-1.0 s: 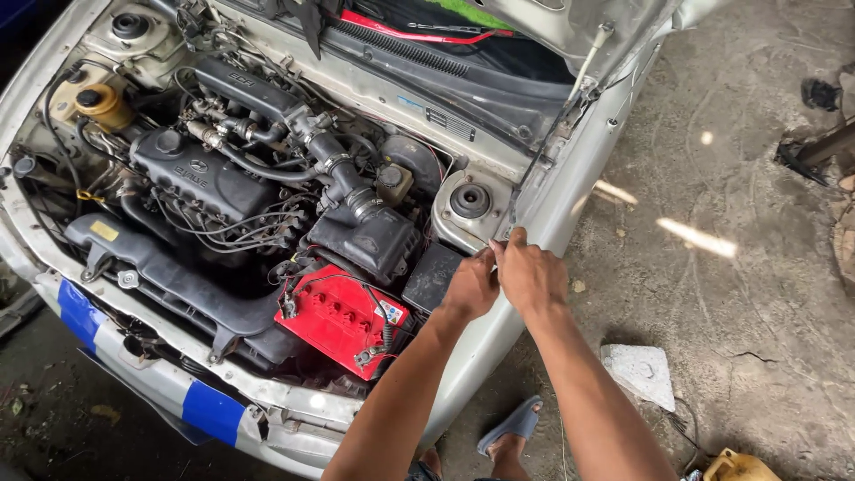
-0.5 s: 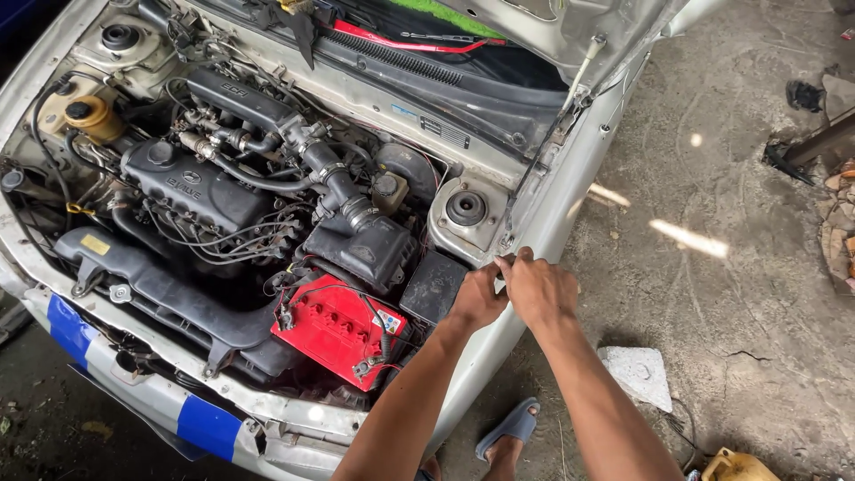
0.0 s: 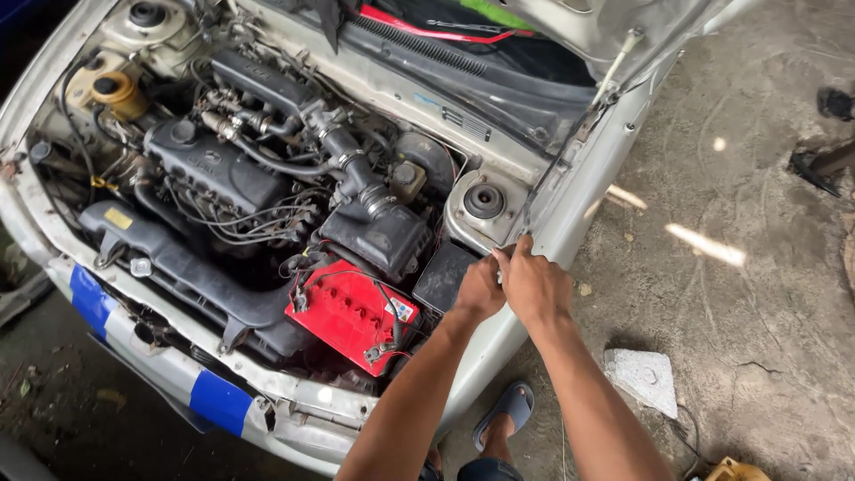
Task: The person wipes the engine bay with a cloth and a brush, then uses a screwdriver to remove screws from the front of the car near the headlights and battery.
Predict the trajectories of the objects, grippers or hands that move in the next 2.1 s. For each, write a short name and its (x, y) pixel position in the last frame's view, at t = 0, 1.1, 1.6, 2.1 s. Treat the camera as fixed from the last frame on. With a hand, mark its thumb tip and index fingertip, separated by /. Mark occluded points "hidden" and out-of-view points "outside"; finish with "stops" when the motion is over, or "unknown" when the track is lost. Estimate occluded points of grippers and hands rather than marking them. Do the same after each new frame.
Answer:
black-handled screwdriver: (501, 271) (500, 266) (547, 245) (595, 224)
left hand: (508, 278)/(506, 273) (501, 273)/(501, 272) (491, 285)/(489, 279) (572, 241)/(561, 240)
right hand: (497, 258)/(521, 258) (508, 244)/(519, 257) (482, 249)/(506, 254) (617, 200)/(617, 218)

